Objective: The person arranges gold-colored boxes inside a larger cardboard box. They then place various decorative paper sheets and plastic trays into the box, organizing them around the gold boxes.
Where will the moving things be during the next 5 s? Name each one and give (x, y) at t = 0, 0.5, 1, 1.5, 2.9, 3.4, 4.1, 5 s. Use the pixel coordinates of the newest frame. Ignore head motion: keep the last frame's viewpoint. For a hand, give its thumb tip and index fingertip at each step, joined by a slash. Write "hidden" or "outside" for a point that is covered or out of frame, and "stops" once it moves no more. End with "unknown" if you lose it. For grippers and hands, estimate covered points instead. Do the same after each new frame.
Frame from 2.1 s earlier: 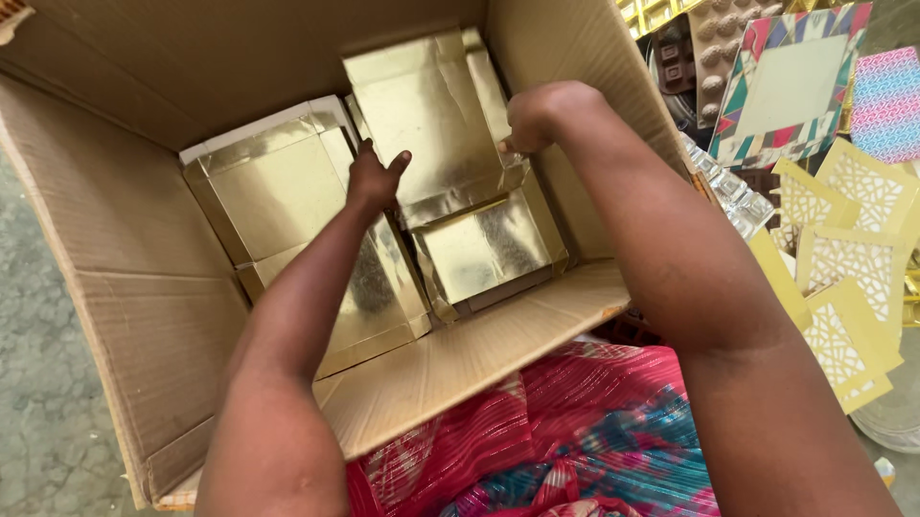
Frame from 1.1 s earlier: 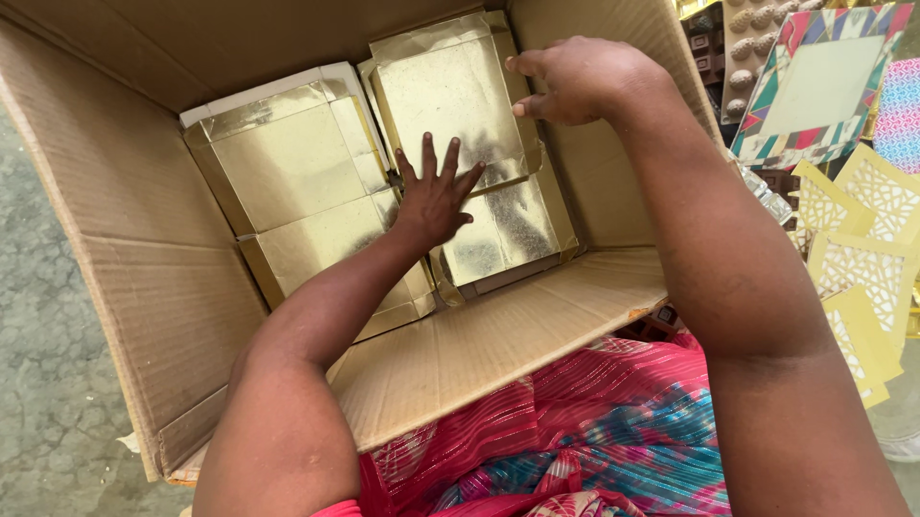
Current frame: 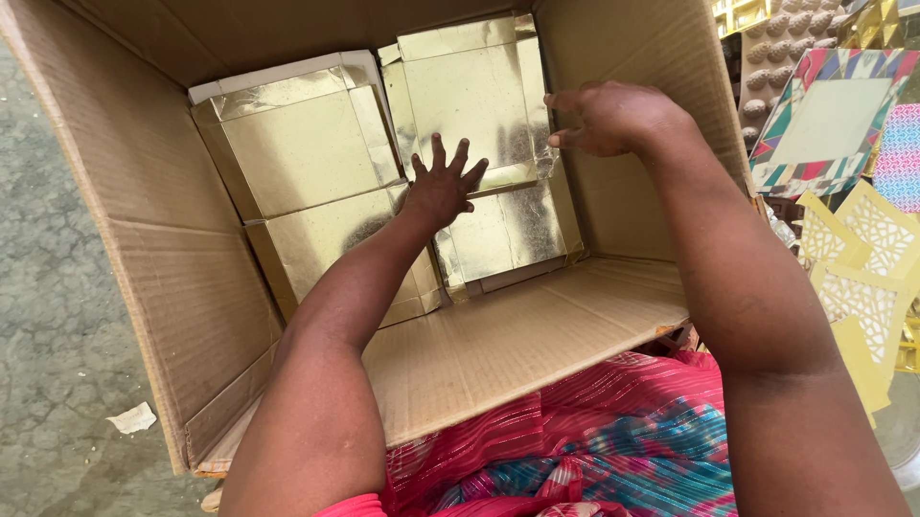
left hand: (472, 212)/(485, 160) (472, 213)/(484, 160) (465, 217)/(484, 162) (464, 218)/(483, 162) (478, 180)/(466, 121) (436, 152)/(413, 96) (433, 152)/(423, 103) (512, 259)/(521, 220)

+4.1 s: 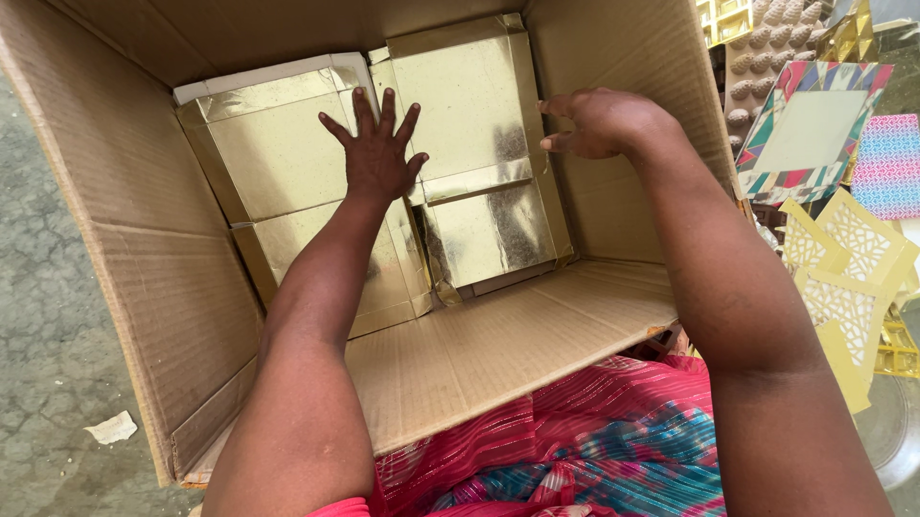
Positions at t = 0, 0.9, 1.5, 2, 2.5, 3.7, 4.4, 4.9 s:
left hand: (425, 154)/(415, 105) (504, 262)/(513, 223) (504, 278)/(515, 240) (487, 246)/(509, 222) (485, 239)/(511, 210) (477, 200)/(467, 146) (384, 126)/(329, 88) (372, 126)/(330, 79)

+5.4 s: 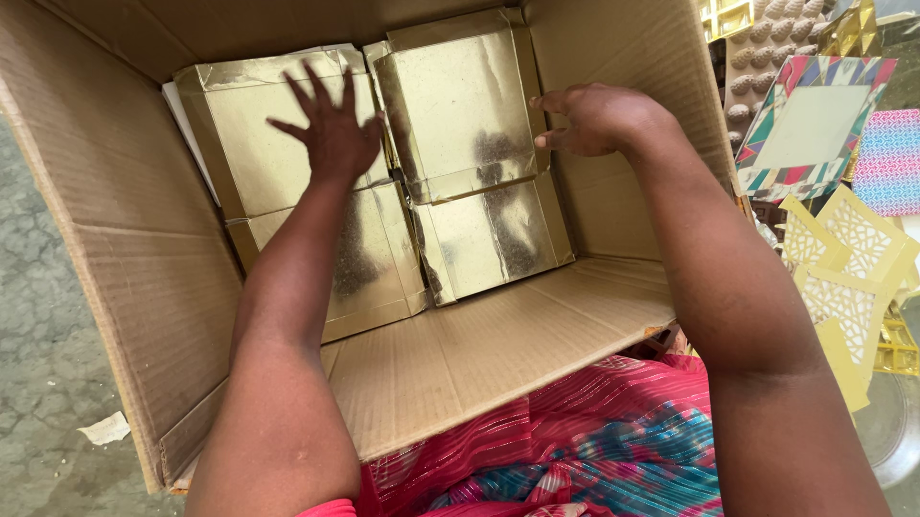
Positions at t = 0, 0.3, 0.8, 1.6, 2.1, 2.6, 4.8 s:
square gold foil box: (460, 106) (460, 106) (460, 106) (454, 106) (459, 102) (500, 147) (500, 147)
wide gold foil box: (282, 132) (301, 157) stops
left hand: (384, 115)/(347, 68) (425, 154)/(412, 130) (421, 161)/(418, 142) (455, 188)/(457, 147) (472, 189)/(468, 138) (648, 375)/(634, 305) (558, 347)/(530, 323)
right hand: (540, 145)/(540, 101) (540, 146)/(540, 102) (540, 148)/(541, 105) (536, 148)/(535, 101) (540, 145)/(539, 98) (547, 158)/(543, 108) outside

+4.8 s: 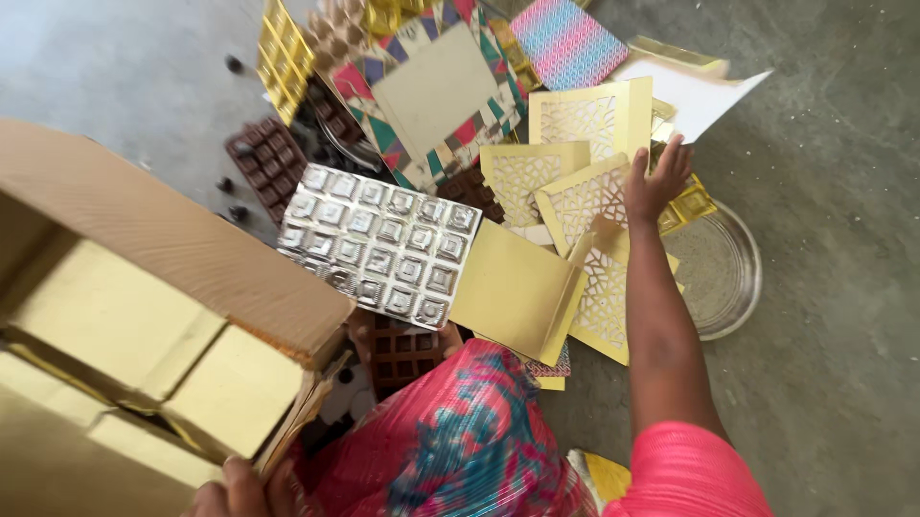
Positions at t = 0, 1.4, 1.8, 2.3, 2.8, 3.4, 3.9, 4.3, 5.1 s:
gold foil box with white inside: (687, 89) outside outside outside outside outside outside outside outside
left hand: (292, 458)/(246, 461) (40, 494)/(83, 435) (45, 490)/outside outside outside outside outside outside outside
right hand: (641, 148)/(682, 132) outside outside outside outside outside outside outside outside

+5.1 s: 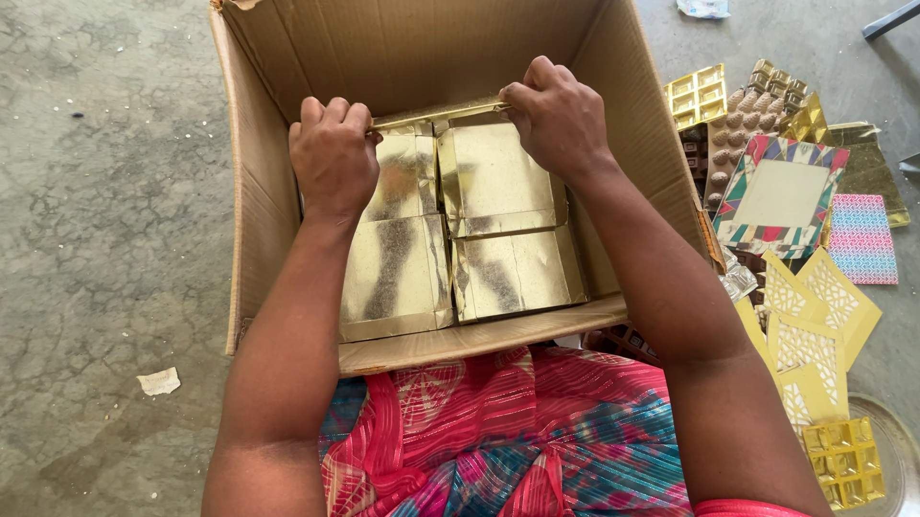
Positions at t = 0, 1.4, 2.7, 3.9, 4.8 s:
gold foil box with white inside: (438, 116) (428, 142) (397, 167) (389, 178) (392, 165)
left hand: (372, 130)/(363, 129) (355, 152)/(351, 145) (387, 236)/(366, 224) (339, 188)/(335, 174) (338, 198)/(338, 178)
right hand: (502, 108)/(508, 100) (503, 118)/(500, 116) (485, 223)/(465, 182) (457, 248)/(421, 240) (447, 225)/(441, 209)

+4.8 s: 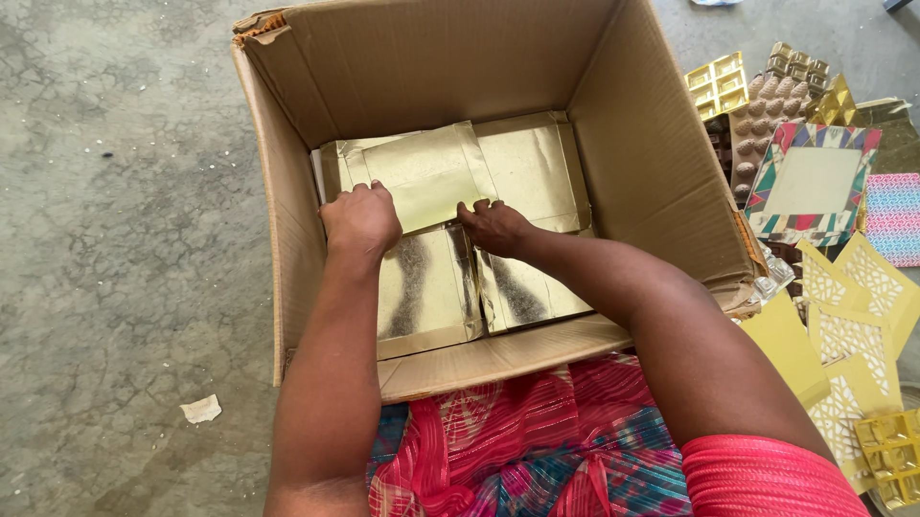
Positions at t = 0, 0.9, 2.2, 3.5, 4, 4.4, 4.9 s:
plain yellow card: (783, 349) (783, 349) (783, 349) (751, 343) (843, 369) (869, 362) (869, 362)
yellow lattice-cut card: hidden hidden hidden hidden (815, 365) (815, 365) (832, 350)
patterned card with shiny gold back: hidden hidden hidden (759, 416) (759, 416) (759, 416) (843, 399)
left hand: (374, 217)/(370, 197) (387, 223)/(378, 215) (436, 229)/(428, 181) (765, 313)/(765, 269) stops
right hand: (475, 234)/(468, 219) (489, 237)/(458, 209) (683, 323)/(700, 276) (758, 393)/(810, 401) (848, 413)/(881, 413) (757, 405)/(798, 393) (764, 398)/(774, 384)

